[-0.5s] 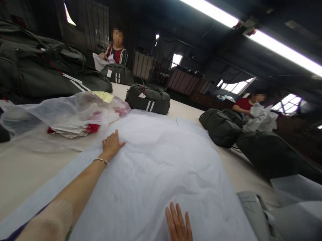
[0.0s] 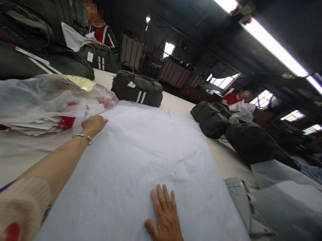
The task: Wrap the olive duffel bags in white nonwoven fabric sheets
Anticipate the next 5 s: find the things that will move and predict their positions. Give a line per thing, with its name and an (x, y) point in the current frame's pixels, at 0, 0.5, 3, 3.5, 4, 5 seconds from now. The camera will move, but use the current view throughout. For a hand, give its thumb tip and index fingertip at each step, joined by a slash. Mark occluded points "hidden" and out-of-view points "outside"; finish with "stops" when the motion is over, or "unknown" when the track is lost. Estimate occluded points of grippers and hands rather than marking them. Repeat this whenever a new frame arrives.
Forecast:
olive duffel bag: (254, 145) (254, 145) (270, 138) (233, 123) outside hidden
right hand: (145, 221)/(153, 192) (141, 223)/(150, 192) outside outside unknown

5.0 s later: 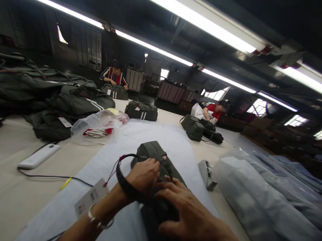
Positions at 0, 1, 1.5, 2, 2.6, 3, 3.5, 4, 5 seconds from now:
olive duffel bag: (160, 184) (168, 196) (166, 192) (167, 192) (167, 194) (166, 192) (165, 191) (165, 191) (160, 187)
left hand: (158, 177)/(166, 163) (153, 190)/(155, 198) (150, 192)/(146, 195) (146, 189)/(136, 189) (147, 189)/(135, 174) (147, 176)/(145, 164) (161, 159)/(158, 143) (150, 155)/(149, 158) (138, 159)/(144, 162)
right hand: (165, 230)/(158, 203) (197, 156)/(198, 149) (184, 182)/(184, 184) (181, 184)/(177, 188) (182, 166)/(183, 155) (184, 167)/(183, 159) (182, 150)/(182, 150) (183, 151)/(181, 155) (171, 173)/(168, 165)

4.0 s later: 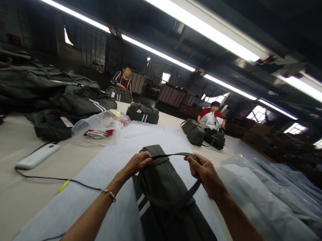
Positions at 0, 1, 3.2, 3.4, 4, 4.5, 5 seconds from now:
olive duffel bag: (169, 197) (164, 193) (160, 188) (160, 191) (153, 159) (151, 149) (152, 163)
left hand: (152, 159)/(152, 161) (142, 163)/(147, 166) (140, 189)/(136, 188) (141, 198)/(137, 194) (150, 176)/(150, 174) (155, 165)/(151, 165) unknown
right hand: (188, 156)/(186, 160) (175, 179)/(171, 170) (178, 187)/(173, 196) (177, 181)/(174, 192) (171, 150)/(171, 152) (165, 140)/(166, 143) (159, 148)/(160, 151)

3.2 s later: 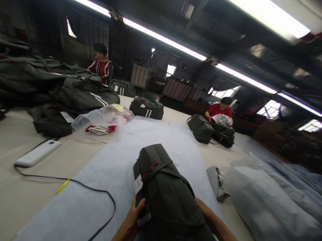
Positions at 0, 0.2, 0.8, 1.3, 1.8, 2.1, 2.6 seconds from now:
olive duffel bag: (166, 194) (166, 198) (158, 161) (156, 150) (157, 163) (165, 164) (166, 168)
left hand: (144, 194)/(139, 190) (144, 204)/(141, 197) (154, 180)/(155, 177) (160, 168)/(155, 167) unknown
right hand: (187, 196)/(181, 204) (187, 191)/(183, 203) (178, 152)/(178, 153) (171, 140)/(173, 143) (164, 147)/(166, 150) (165, 147)/(165, 151) (167, 152)/(169, 154)

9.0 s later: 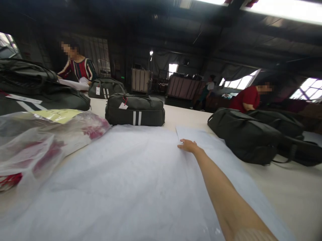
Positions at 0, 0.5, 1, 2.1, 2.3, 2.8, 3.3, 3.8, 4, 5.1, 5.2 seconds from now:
white nonwoven fabric sheet: (131, 191) (135, 183) hidden hidden hidden hidden hidden hidden hidden hidden hidden
right hand: (179, 145)/(181, 141) (182, 142)/(183, 141) (209, 174)/(215, 177) unknown

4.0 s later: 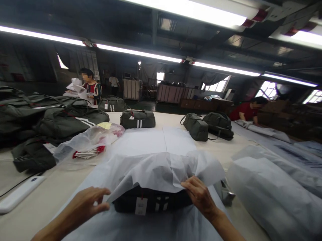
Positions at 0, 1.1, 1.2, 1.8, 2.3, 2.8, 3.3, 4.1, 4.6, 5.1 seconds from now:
white nonwoven fabric sheet: (158, 173) (167, 183) (168, 185) (167, 184) (166, 187) (160, 222) (152, 233) outside (146, 237) outside
left hand: (107, 197)/(109, 192) (178, 180)/(185, 167) unknown
right hand: (187, 186)/(181, 187) (196, 167)/(195, 159) (203, 161)/(207, 155) (211, 156)/(213, 161) (191, 184)/(190, 167) (182, 204)/(177, 189) outside outside outside outside

